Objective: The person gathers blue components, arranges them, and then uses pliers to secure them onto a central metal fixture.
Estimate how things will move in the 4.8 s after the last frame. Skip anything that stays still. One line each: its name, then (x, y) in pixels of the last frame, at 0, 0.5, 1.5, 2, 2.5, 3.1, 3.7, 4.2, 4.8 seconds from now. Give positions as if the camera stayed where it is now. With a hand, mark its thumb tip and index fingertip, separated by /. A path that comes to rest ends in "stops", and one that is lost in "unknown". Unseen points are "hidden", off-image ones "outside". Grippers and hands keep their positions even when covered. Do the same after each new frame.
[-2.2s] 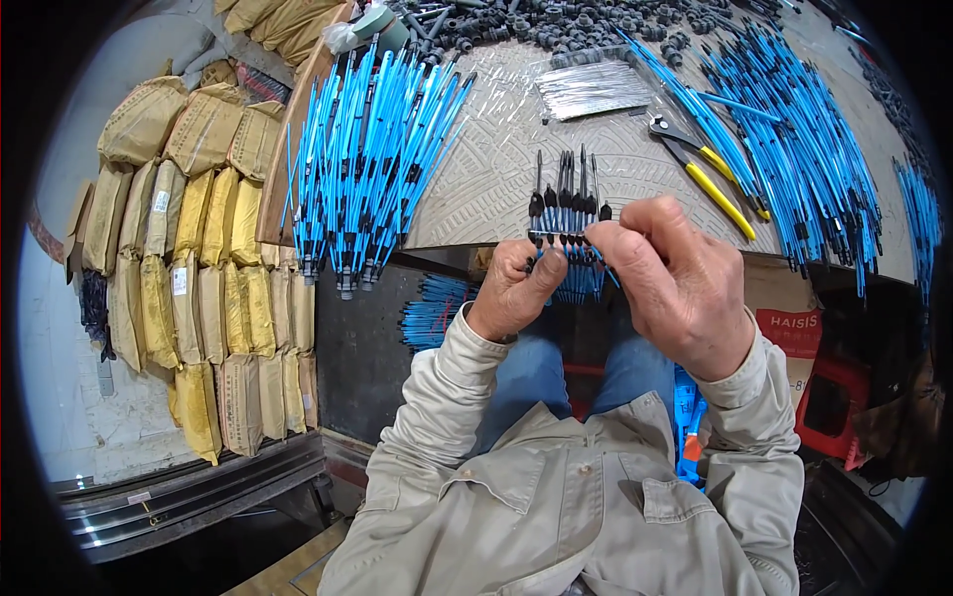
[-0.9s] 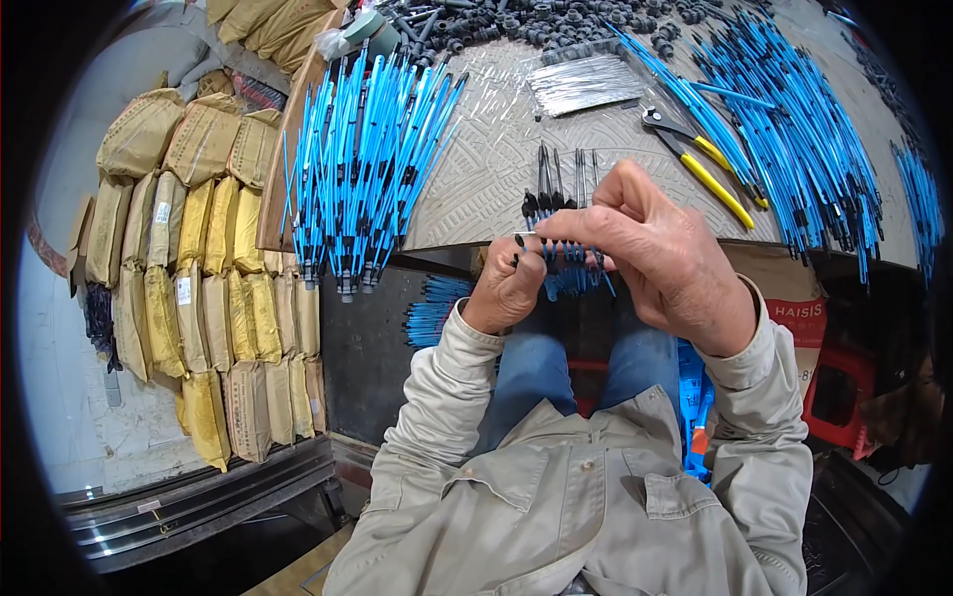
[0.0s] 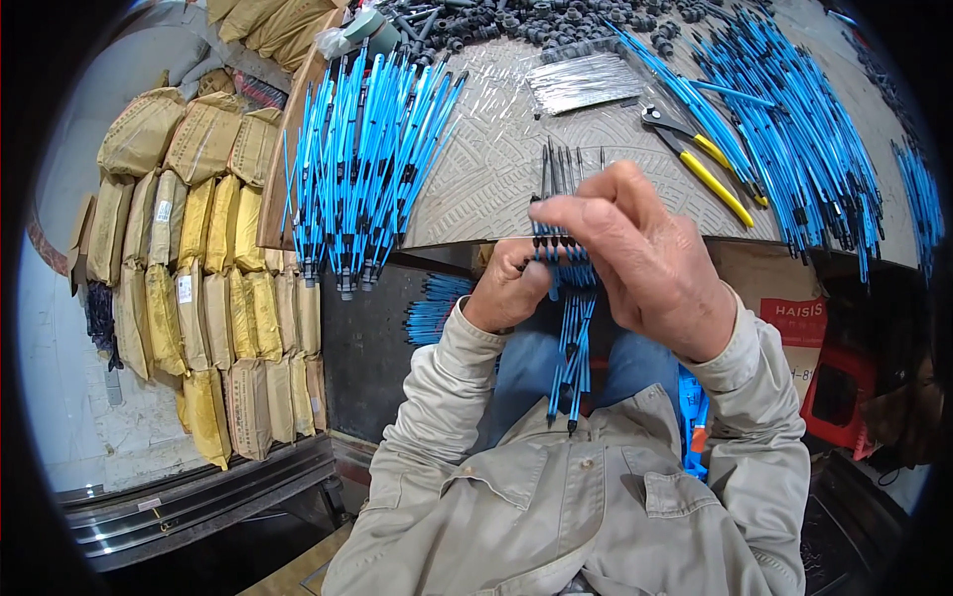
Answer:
bundle of blue umbrella ribs with black joints: (566, 268) (565, 244) stops
thin silver wire: (548, 247) (550, 226) (557, 216) (553, 224) (548, 227) (548, 227) (543, 229) (545, 227) (539, 239)
thin silver wire: hidden hidden hidden (602, 163) (585, 172) (576, 176) (583, 194) (578, 195) (571, 193)
left hand: (550, 256)/(585, 249) (593, 268)/(599, 248) (593, 258)/(600, 245) (593, 259)/(596, 250) (589, 261)/(593, 247) (590, 261)/(593, 246) (589, 264)/(596, 249) (584, 264)/(595, 247) (581, 267)/(588, 248)
right hand: (604, 239)/(560, 206) (581, 149)/(557, 134) (589, 48)/(588, 50) (648, 190)/(619, 168) (641, 191)/(601, 168) (629, 192)/(596, 173) (608, 198)/(609, 185) (604, 198)/(611, 187) (598, 205)/(610, 197)

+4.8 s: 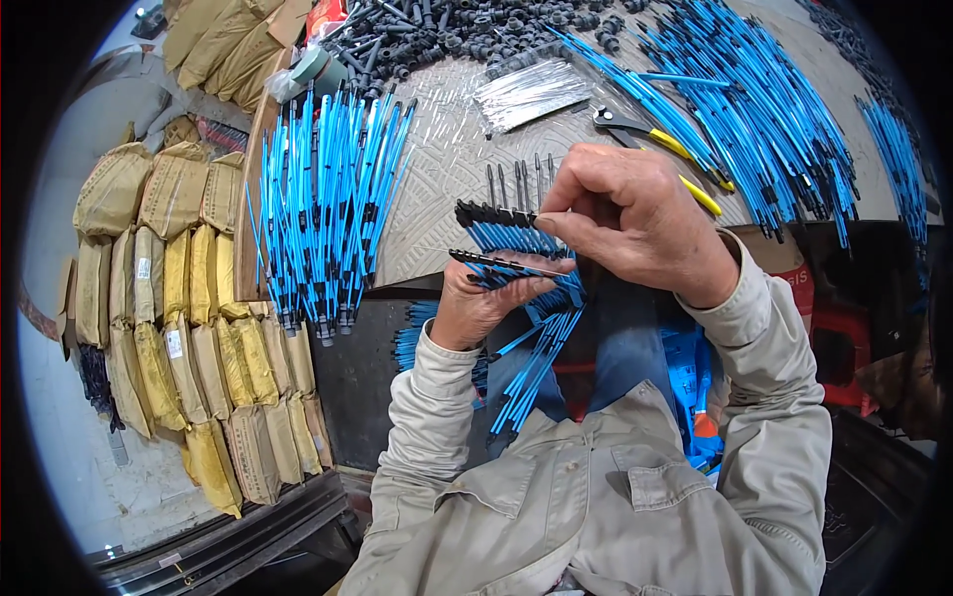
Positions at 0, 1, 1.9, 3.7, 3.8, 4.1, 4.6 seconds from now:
bundle of blue umbrella ribs with black joints: (524, 262) (520, 269) (523, 273) (514, 286) (514, 284) (516, 278) (522, 276)
thin silver wire: (503, 264) (500, 269) (510, 272) (519, 273) (519, 273) (519, 269) (526, 269)
thin silver wire: (524, 219) (495, 218) (501, 221) (500, 241) stops
left hand: (548, 286)/(554, 266) (543, 293)/(550, 266) (555, 295)/(562, 275) (555, 303)/(559, 280) (554, 303)/(558, 279) (553, 300)/(557, 270) (546, 308)/(550, 257)
right hand: (554, 226)/(564, 217) (527, 232)/(511, 208) (525, 228)/(504, 200) (522, 241)/(500, 226) (524, 243)/(501, 228) (514, 237)/(490, 221) (516, 244)/(485, 225)

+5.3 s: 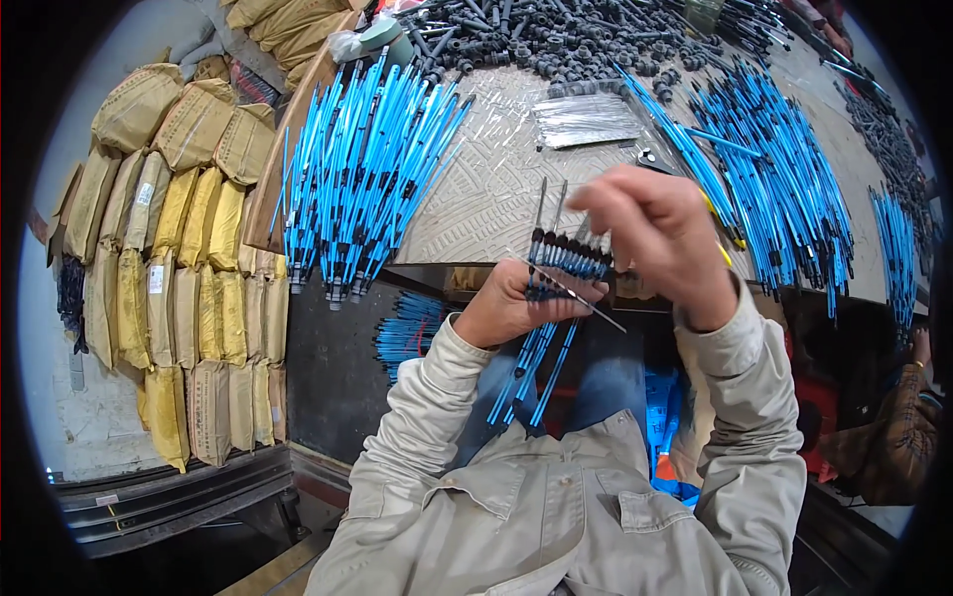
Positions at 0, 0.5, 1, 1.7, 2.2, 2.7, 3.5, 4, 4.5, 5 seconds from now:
bundle of blue umbrella ribs with black joints: (560, 283) (563, 281) (558, 305) (566, 292) (571, 296) (568, 296) (567, 298) (567, 300) (571, 296) (577, 301)
thin silver wire: (573, 295) (573, 330) (560, 350) (577, 309) (583, 343) (589, 345) (581, 350) (576, 353) (590, 346) (604, 332)
thin silver wire: (578, 249) (591, 282) (574, 313) (571, 278) (576, 322) (579, 328) (574, 330) (571, 332) (584, 330) (600, 310)
thin silver wire: hidden hidden hidden hidden hidden (604, 145) (590, 188) (585, 185) (561, 183) (563, 184)
left hand: (576, 313)/(591, 295) (577, 331)/(597, 311) (571, 346)/(592, 300) (480, 358)/(503, 267) (545, 286)/(591, 252) (539, 282)/(593, 247) unknown
right hand: (583, 220)/(581, 210) (573, 269)/(544, 220) (560, 276)/(535, 234) (565, 236)/(544, 214) (597, 98)/(596, 100) (618, 146)/(612, 140) (625, 200)/(610, 191) (623, 194)/(608, 187) (587, 188)/(583, 178) (633, 206)/(632, 208)

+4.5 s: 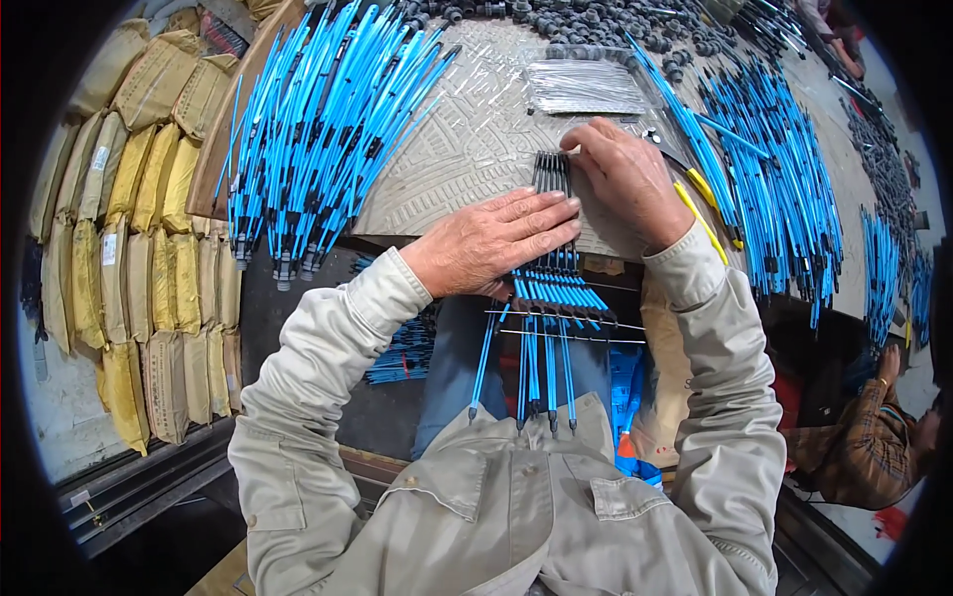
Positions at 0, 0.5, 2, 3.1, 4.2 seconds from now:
bundle of blue umbrella ribs with black joints: (551, 280) (559, 288) (544, 299) (547, 296) (621, 347)
thin silver wire: (569, 337) (587, 325) hidden hidden hidden
thin silver wire: (563, 319) (584, 300) hidden hidden hidden
left hand: (507, 279)/(577, 226) (547, 302)/(592, 234) (550, 279)/(586, 222) (557, 283)/(575, 220) (595, 374)/(619, 314)
right hand: (580, 162)/(577, 151) (652, 200)/(645, 199) (559, 332)/(572, 333) (577, 272)/(584, 274) (610, 356)/(599, 324)

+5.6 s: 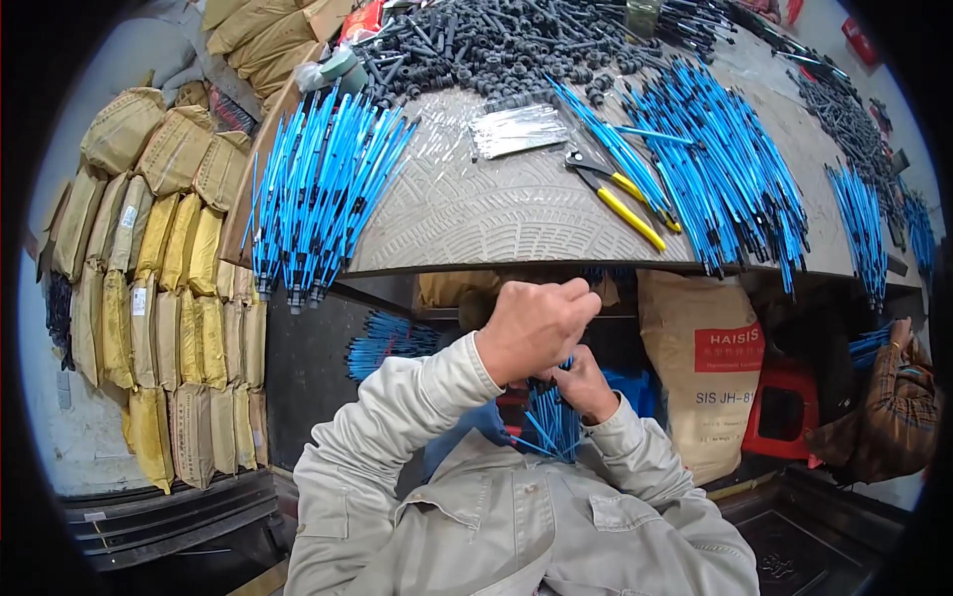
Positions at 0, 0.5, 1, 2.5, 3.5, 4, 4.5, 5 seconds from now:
bundle of blue umbrella ribs with black joints: (552, 417) (567, 386) (575, 387) (566, 416) (565, 414) (569, 411) stops
thin silver wire: hidden (568, 333) (584, 334) (570, 362) (567, 362) (579, 358) (582, 359) (590, 362)
thin silver wire: hidden (576, 318) (590, 320) (585, 349) (585, 348) (595, 343) (601, 347) (606, 354)
gray plastic notched hub: hidden hidden (504, 71) (519, 343) (530, 346) (538, 344) (548, 341) (556, 348)
left hand: (589, 321)/(579, 314) (490, 91)/(478, 94) (505, 80)/(510, 76) (498, 335)/(522, 319) (506, 340)/(533, 321) (537, 363)/(531, 321) (543, 370)/(542, 326) (547, 378)/(546, 334)
right hand: (533, 368)/(525, 366) (549, 359)/(536, 356) (559, 362)/(547, 358) (548, 392)/(538, 377) (546, 390)/(537, 372) (553, 384)/(545, 366) (551, 388)/(548, 378) (553, 394)/(553, 380)

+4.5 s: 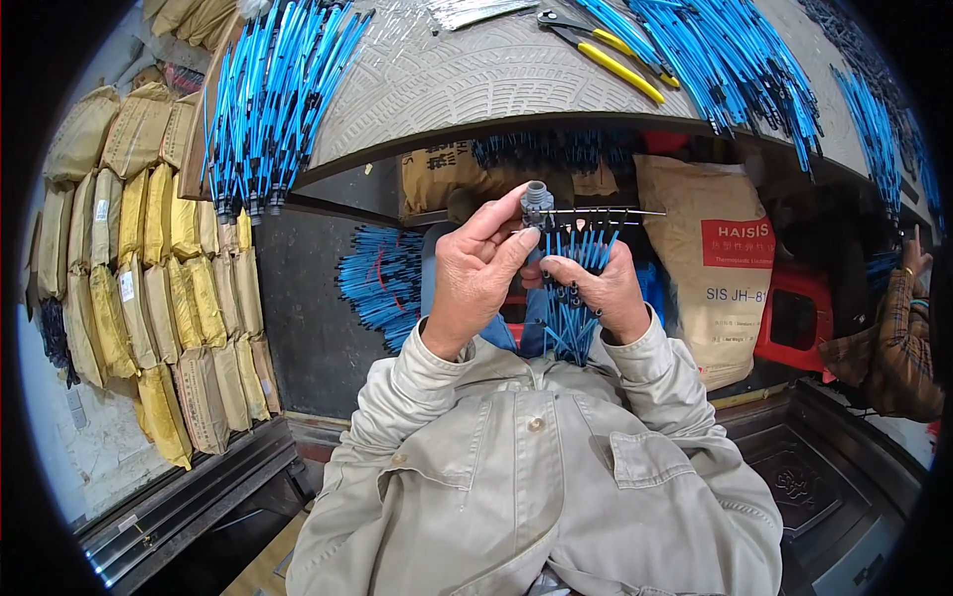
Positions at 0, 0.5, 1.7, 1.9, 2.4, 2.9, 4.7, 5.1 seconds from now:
bundle of blue umbrella ribs with black joints: (573, 289) (577, 294) (568, 290) (568, 289) (568, 289) (557, 304) (564, 339) (565, 340)
thin silver wire: (602, 210) (608, 217) (599, 228) (600, 234) (575, 230) (562, 233) (560, 278) (565, 282)
gray plastic notched hub: (536, 203) (546, 210) (529, 217) (531, 219) (532, 219) (518, 224) (515, 290) (517, 287)
left hand: (534, 237)/(528, 188) (540, 246)/(534, 194) (537, 240)/(522, 197) (541, 243)/(525, 199) (541, 243)/(530, 201) (518, 240)/(519, 204) (499, 317)/(526, 268) (503, 314)/(515, 260)
right hand: (547, 261)/(542, 251) (550, 268)/(549, 252) (555, 267)/(563, 217) (623, 255)/(612, 197) (609, 231)/(598, 190) (537, 274)/(554, 230) (544, 323)/(548, 276) (542, 330)/(548, 290)

